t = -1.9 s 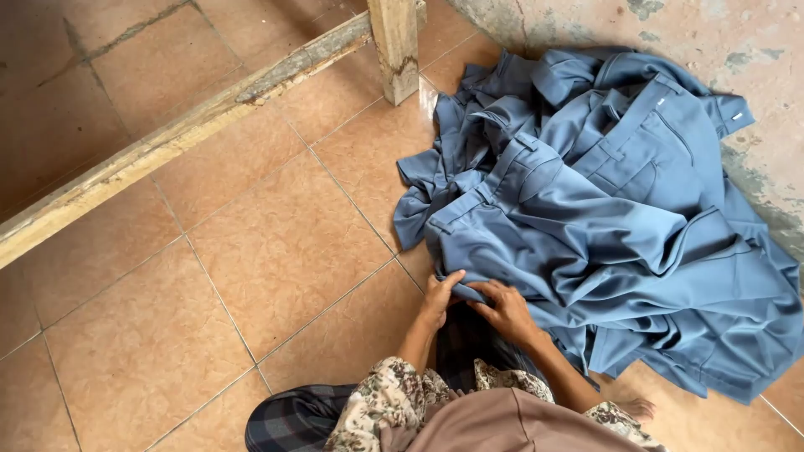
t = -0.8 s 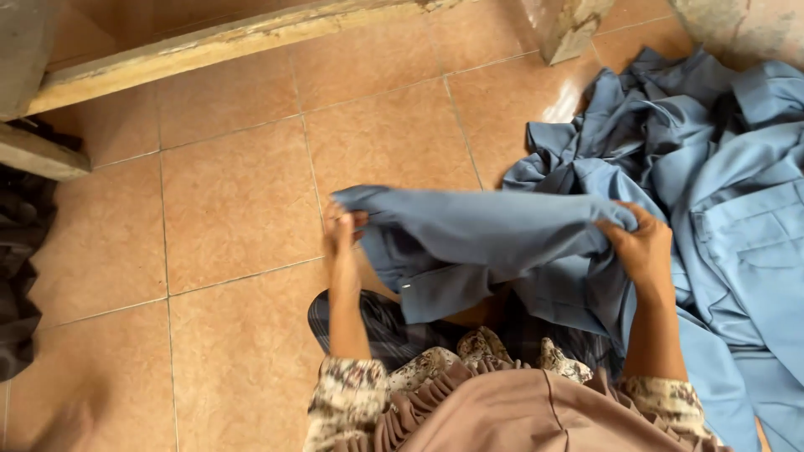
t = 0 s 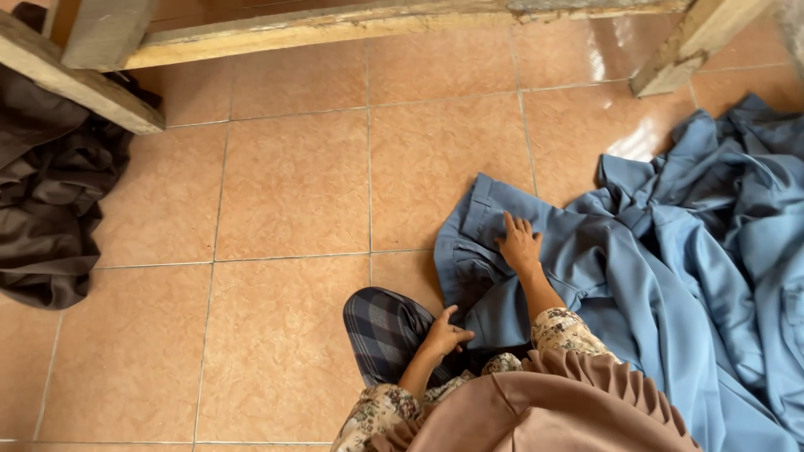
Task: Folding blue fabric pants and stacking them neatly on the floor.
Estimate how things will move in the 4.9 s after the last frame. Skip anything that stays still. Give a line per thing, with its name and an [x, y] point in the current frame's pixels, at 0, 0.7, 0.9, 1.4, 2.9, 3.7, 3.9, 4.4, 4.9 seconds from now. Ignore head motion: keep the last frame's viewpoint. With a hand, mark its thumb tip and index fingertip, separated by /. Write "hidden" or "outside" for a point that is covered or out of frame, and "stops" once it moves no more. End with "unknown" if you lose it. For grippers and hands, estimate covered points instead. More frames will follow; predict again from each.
blue fabric pants: [590, 270] [599, 259] [593, 275] [605, 292] [532, 210] [486, 257] [494, 262] [492, 253] [487, 251]
left hand: [472, 336]/[454, 309] [438, 257]/[441, 236] [438, 275]/[447, 234] [428, 259]/[427, 247] [297, 186]/[300, 174] [268, 228]/[277, 222] [267, 233]/[273, 226] [266, 242]/[271, 236] [273, 242]/[275, 234]
right hand: [498, 239]/[505, 213] [479, 227]/[472, 231] [471, 264]/[461, 266] [527, 266]/[510, 264] [585, 246]/[587, 223] [536, 222]/[525, 223] [495, 297]/[496, 300] [459, 286]/[470, 284] [495, 266]/[497, 262]

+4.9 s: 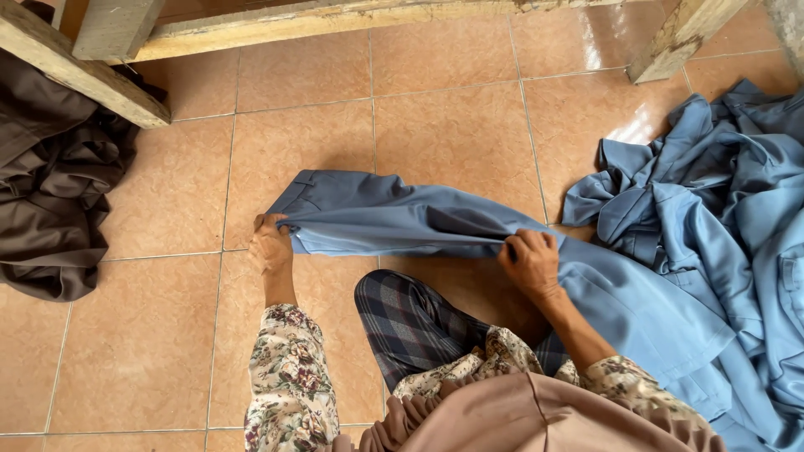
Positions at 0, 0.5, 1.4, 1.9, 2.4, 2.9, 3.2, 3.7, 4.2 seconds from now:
blue fabric pants: [496, 232] [506, 213] [415, 225] [400, 225] [333, 237] [325, 238] [341, 237] stops
left hand: [283, 230]/[285, 222] [285, 178]/[286, 170] [317, 243]/[305, 235] [358, 255]/[346, 235] [287, 280]/[267, 270] [440, 270]/[432, 228] [426, 244]/[426, 238] [430, 272]/[428, 260] [449, 265]/[450, 268]
right hand: [505, 245]/[507, 241] [547, 194]/[547, 190] [478, 257]/[471, 245] [500, 270]/[503, 245] [518, 219]/[528, 196] [498, 180]/[508, 175] [539, 214]/[546, 209] [536, 231]/[539, 229] [478, 233]/[491, 226]

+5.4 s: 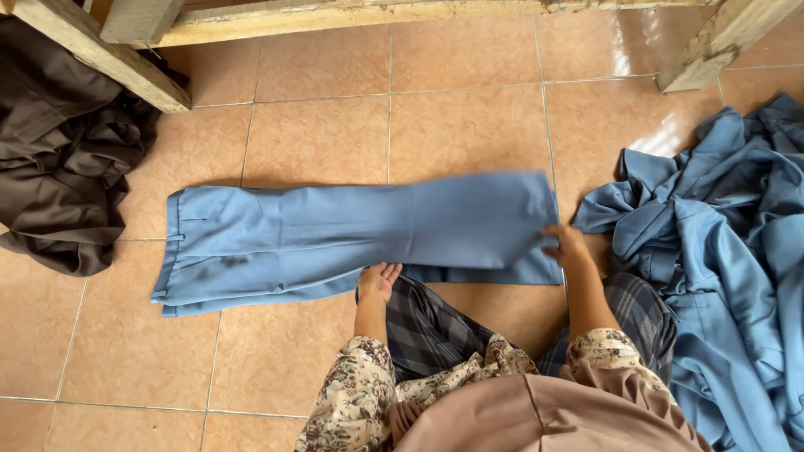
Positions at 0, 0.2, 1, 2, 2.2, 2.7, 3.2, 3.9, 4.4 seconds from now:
blue fabric pants: [358, 236] [353, 236] [357, 243] [386, 232] [406, 226] [443, 240] [395, 244] [390, 240] [489, 231]
left hand: [383, 261]/[371, 263] [380, 264]/[349, 266] [418, 274]/[418, 277] [433, 255]/[423, 243] [445, 261]/[439, 244] [523, 307]/[527, 278] [393, 247]/[401, 263] [396, 268]/[399, 253] [510, 284]/[507, 254]
right hand: [538, 239]/[545, 227] [537, 247]/[547, 240] [547, 261]/[554, 257] [576, 201]/[584, 197] [605, 212]/[616, 212] [643, 185]/[652, 177] [472, 258]/[466, 245] [511, 260]/[518, 259] [633, 205]/[636, 202]

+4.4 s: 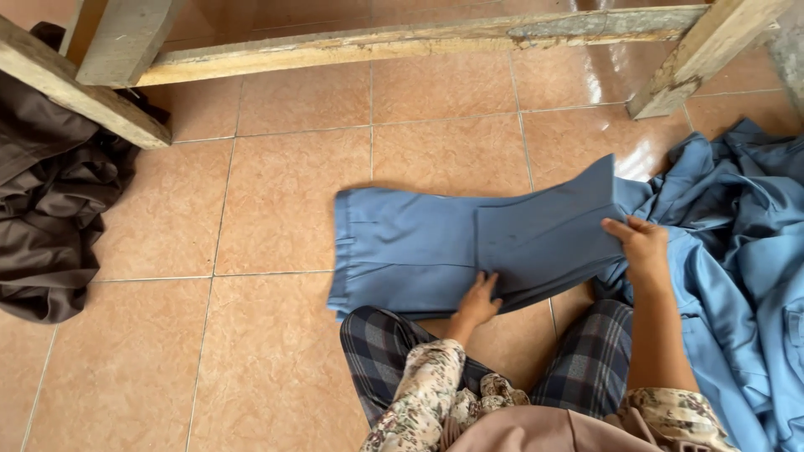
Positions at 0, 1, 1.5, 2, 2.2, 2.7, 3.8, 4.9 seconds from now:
blue fabric pants: [475, 251] [465, 242] [462, 243] [460, 243] [464, 242] [470, 255] [382, 246] [445, 244]
left hand: [498, 303]/[494, 273] [397, 264]/[391, 257] [391, 266]/[385, 257] [397, 261]/[388, 246] [415, 238]/[404, 220] [421, 289]/[389, 272] [376, 229]/[368, 226] [442, 284]/[419, 299]
right hand: [609, 223]/[612, 220] [474, 305]/[476, 282] [476, 309]/[474, 284] [456, 304]/[461, 273] [478, 297]/[470, 264] [532, 321]/[515, 284] [466, 317]/[457, 306] [477, 311]/[481, 313]

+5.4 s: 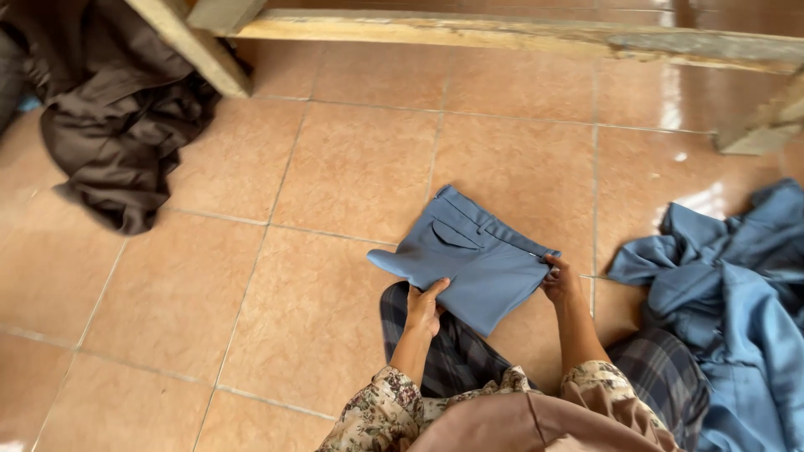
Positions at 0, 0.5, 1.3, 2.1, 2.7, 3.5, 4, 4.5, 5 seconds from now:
blue fabric pants: [467, 261] [308, 295] [282, 350] [265, 340] [325, 300] stops
blue fabric pants: hidden hidden hidden hidden hidden outside outside [789, 428] outside
left hand: [452, 279]/[423, 271] [276, 328]/[262, 323] [310, 414]/[275, 412] [281, 342]/[242, 336] [466, 242]/[452, 218] [759, 328]/[773, 299] [782, 316]/[755, 289] [607, 323]/[608, 299] [728, 321]/[791, 309]
right hand: [548, 254]/[552, 261] [387, 221]/[389, 207] [354, 290]/[356, 282] [324, 300]/[318, 277] [511, 236]/[525, 214] outside [758, 346]/[755, 338] [793, 322]/outside [762, 340]/[773, 330]

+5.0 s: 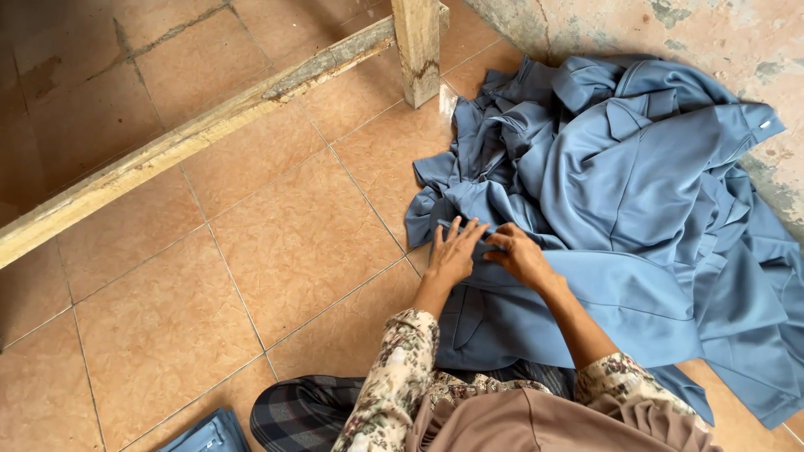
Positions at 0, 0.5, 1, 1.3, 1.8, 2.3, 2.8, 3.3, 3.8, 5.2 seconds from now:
blue fabric pants: [565, 308] [510, 308] [443, 241] [337, 235] [356, 295] [337, 295] [282, 321] [289, 320] [282, 320] [294, 309]
left hand: [467, 259]/[485, 225] [406, 247]/[407, 233] [263, 239]/[271, 225] [184, 304]/[198, 290] [230, 392]/[216, 376] [270, 313]/[292, 328] [170, 383]/[186, 393] [311, 354]/[314, 350] [306, 356]/[309, 357] [381, 345]/[373, 314]
right hand: [486, 258]/[487, 247] [537, 284]/[531, 270] [493, 183]/[486, 178] [394, 220]/[390, 223] [358, 319]/[360, 318] [324, 331]/[313, 328] [358, 349]/[356, 337] [422, 295]/[430, 284] [415, 297]/[418, 282] [387, 256]/[390, 230]

